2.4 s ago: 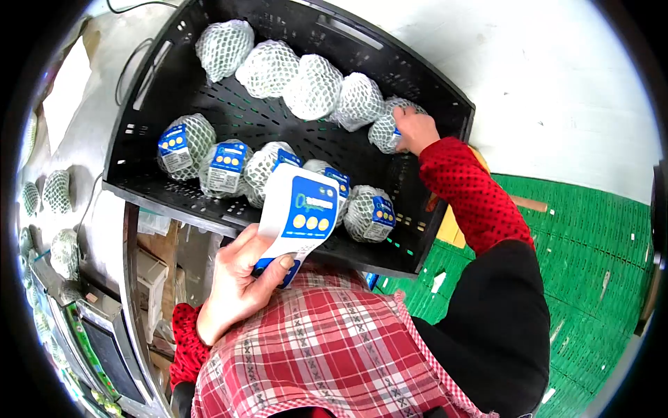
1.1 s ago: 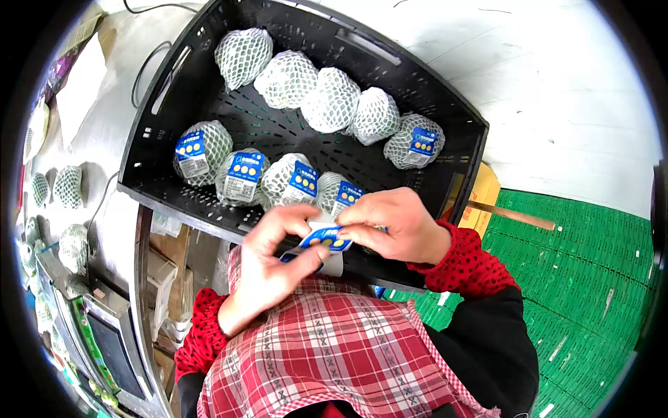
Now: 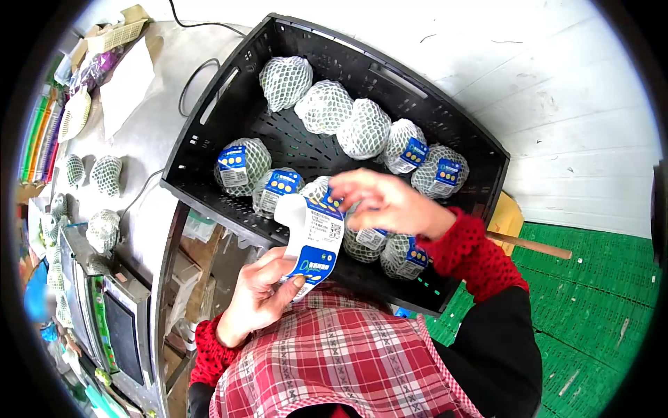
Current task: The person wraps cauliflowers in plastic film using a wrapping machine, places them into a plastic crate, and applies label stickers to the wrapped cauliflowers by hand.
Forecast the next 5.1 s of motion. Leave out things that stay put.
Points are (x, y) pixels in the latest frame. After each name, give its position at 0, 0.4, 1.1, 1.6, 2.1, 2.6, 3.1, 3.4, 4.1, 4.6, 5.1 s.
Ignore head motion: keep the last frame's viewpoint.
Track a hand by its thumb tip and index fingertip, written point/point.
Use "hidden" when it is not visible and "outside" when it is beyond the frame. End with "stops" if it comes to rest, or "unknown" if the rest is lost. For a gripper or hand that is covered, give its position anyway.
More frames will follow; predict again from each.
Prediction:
strip of blue and white labels: (311, 242) (299, 246) (343, 245) (317, 208) (284, 221) (242, 217) (253, 224) (220, 215) (148, 249) (192, 248) (179, 243)
blue label sticker: (326, 219) (322, 228) (399, 146) (366, 141) (372, 145) stops
blue label sticker: hidden hidden (354, 245) (327, 210) (304, 220) (328, 105) stops
blue label sticker: hidden hidden hidden hidden hidden (250, 202) (257, 179) (278, 80) (283, 83) stops
left hand: (299, 281)/(305, 269) (292, 283)/(300, 270) (330, 271)/(320, 266) (306, 236)/(304, 219) (298, 236)/(292, 221) (250, 244)/(244, 235) (264, 249)/(259, 241) (230, 250)/(221, 234) (165, 256)/(157, 246) (175, 242)/(189, 247) (182, 269)/(191, 267)
right hand: (353, 215)/(338, 181) (326, 237)/(313, 208) (401, 146)/(407, 140) (363, 154)/(375, 131) (308, 217)/(305, 201) (321, 107)/(335, 81) (258, 152)/(260, 140) (280, 84)/(289, 58) (148, 249)/(146, 235) (150, 227)/(141, 215) (146, 214)/(141, 202)

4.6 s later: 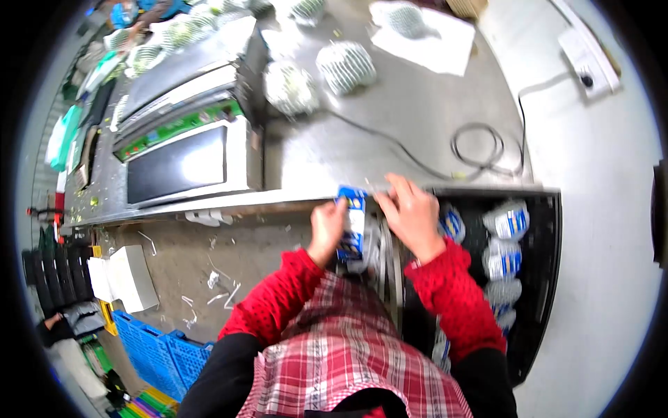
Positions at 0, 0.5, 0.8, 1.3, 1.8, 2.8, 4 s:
strip of blue and white labels: (351, 223) (346, 205) (346, 205) (339, 221) (318, 278) (246, 358) (246, 378)
left hand: (344, 199)/(343, 215) (321, 221)/(326, 226) (265, 246)/(268, 244) (234, 280)/(236, 277) (272, 326)/(278, 309) (231, 383)/(240, 384) (242, 377)/(251, 371)
right hand: (382, 194)/(390, 178) (392, 183)/(401, 171) (377, 187)/(393, 178) (326, 239)/(333, 230) (278, 341)/(280, 323) (224, 388)/(226, 386) (251, 379)/(251, 374)

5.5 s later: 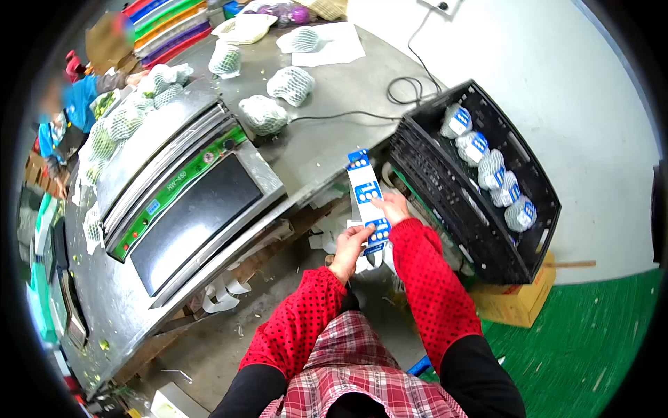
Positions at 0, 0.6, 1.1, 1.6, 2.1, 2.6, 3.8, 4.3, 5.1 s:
strip of blue and white labels: (368, 204) (341, 154) (295, 154) hidden hidden hidden hidden hidden hidden
film-wrapped netted cauliflower: (291, 85) (291, 85) (287, 84) (313, 96) stops
cauliflower in white foam net: (301, 40) (301, 40) (301, 40) (296, 38) (303, 33) (180, 80) (173, 141) (171, 145) (169, 139)
cream plastic basket: (245, 28) (245, 28) (245, 28) (245, 28) (245, 28) (245, 28) (271, 34) stops
worn paper notebook: hidden (244, 25) (244, 25) (244, 25) (244, 25) (244, 25) (264, 33) (261, 33) (259, 32)
left hand: (369, 224)/(370, 227) (343, 219)/(340, 220) (212, 174)/(198, 167) (213, 174)/(201, 163) (213, 172)/(201, 161) (161, 83)/(140, 74) (149, 128)/(158, 131) (148, 133)/(157, 134) (149, 128)/(160, 128)
right hand: (371, 199)/(370, 201) (359, 149)/(365, 145) (291, 98)/(297, 68) (294, 49)/(297, 28) (299, 38)/(307, 22) (184, 66)/(183, 54) (269, 39)/(273, 32) (261, 40)/(261, 35) (265, 48)/(267, 41)

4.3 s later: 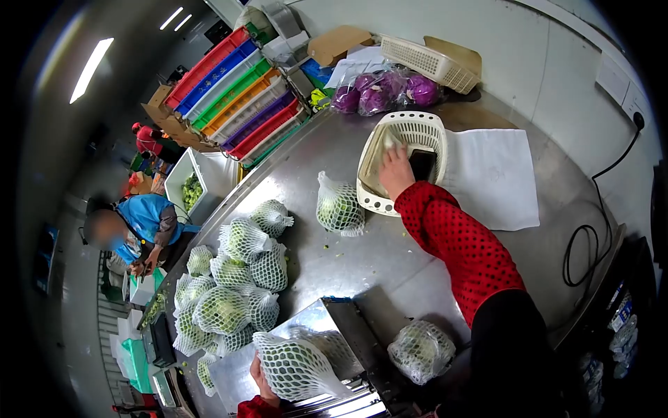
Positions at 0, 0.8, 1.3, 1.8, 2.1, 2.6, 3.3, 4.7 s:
worn paper notebook: (384, 159) (381, 164) (381, 164) (398, 167) (396, 166) (402, 178) (419, 180) (408, 173)
black smartphone: (422, 165) (416, 176) (412, 190) (437, 183) (434, 180) (397, 179) (410, 148) (425, 129)
left hand: (260, 357)/(271, 349) (260, 359)/(274, 351) (261, 358)/(277, 351) (260, 357)/(279, 349) (260, 357)/(280, 350) (263, 357)/(274, 350) (405, 184)/(395, 161) (396, 173)/(390, 178)
right hand: (387, 174)/(383, 159) (397, 186)/(395, 169) (407, 175)/(407, 174) (426, 167)/(427, 167) (420, 163)/(422, 163) (401, 159)/(400, 161) (425, 153)/(423, 143) (432, 141)/(437, 136)

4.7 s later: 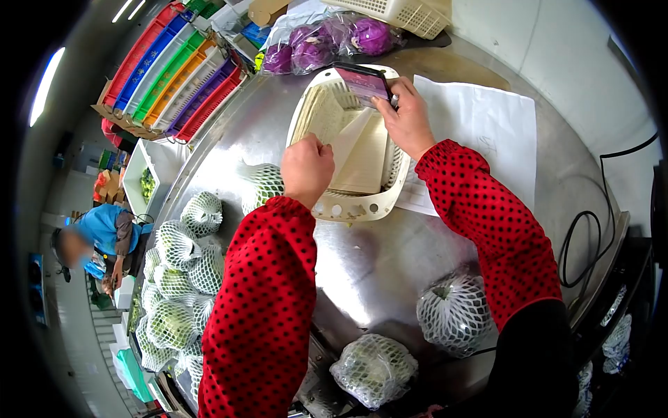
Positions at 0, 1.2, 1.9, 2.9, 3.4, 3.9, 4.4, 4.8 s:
cream plastic basket: (349, 144) (349, 144) (349, 144) (349, 144) (349, 144) (349, 144) (327, 142) (323, 146)
worn paper notebook: (342, 146) (332, 141) (318, 138) (327, 151) (311, 146) (312, 143) (302, 136) (303, 174)
black smartphone: (363, 83) (348, 95) (347, 95) (317, 108) (338, 147) (347, 146) stops
left hand: (327, 149)/(321, 154) (342, 132)/(329, 144) (343, 146)/(336, 162) (290, 140)/(285, 139) (284, 138)/(278, 139) (283, 139)/(278, 140) (285, 159)/(275, 147) (160, 384)/(149, 374)
right hand: (375, 99)/(382, 91) (361, 110)/(369, 97) (358, 107)/(371, 98) (345, 103)/(342, 95) (335, 138)/(334, 139) (341, 131)/(344, 136) (331, 147)/(333, 149) (247, 298)/(234, 273)

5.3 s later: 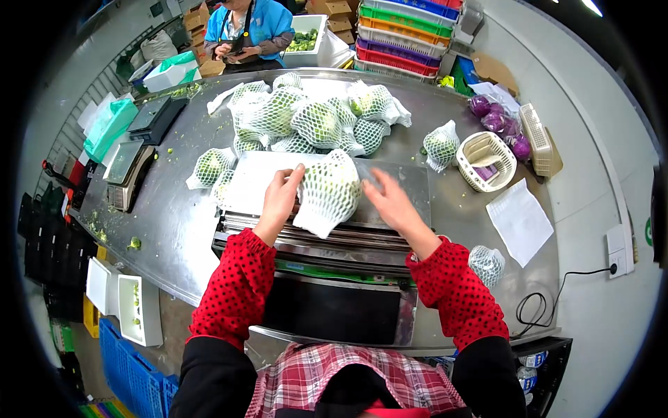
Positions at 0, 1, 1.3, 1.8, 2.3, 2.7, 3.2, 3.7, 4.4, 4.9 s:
cauliflower in white foam net: (330, 190) (317, 187) (317, 187) (317, 187) (317, 187) (317, 187) (323, 181) (292, 312) (296, 317) (295, 356)
clear plastic film: hidden (307, 230) (306, 232) (313, 233) (308, 232) (273, 209) (322, 191) (292, 296) (296, 315) (295, 357)
left hand: (306, 166)/(303, 173) (241, 228)/(241, 220) (249, 232)/(254, 227) (258, 233)/(260, 227) (254, 224)/(254, 221) (192, 214)/(196, 202) (296, 184)/(312, 159) (249, 333)/(269, 300) (220, 317)/(226, 332) (298, 334)/(296, 325)
right hand: (362, 182)/(364, 168) (391, 245)/(389, 240) (377, 245)/(373, 239) (370, 248)/(375, 243) (371, 240)/(372, 234) (388, 239)/(389, 219) (352, 198)/(345, 170) (315, 349)/(315, 312) (369, 299)/(360, 310) (299, 345)/(298, 330)

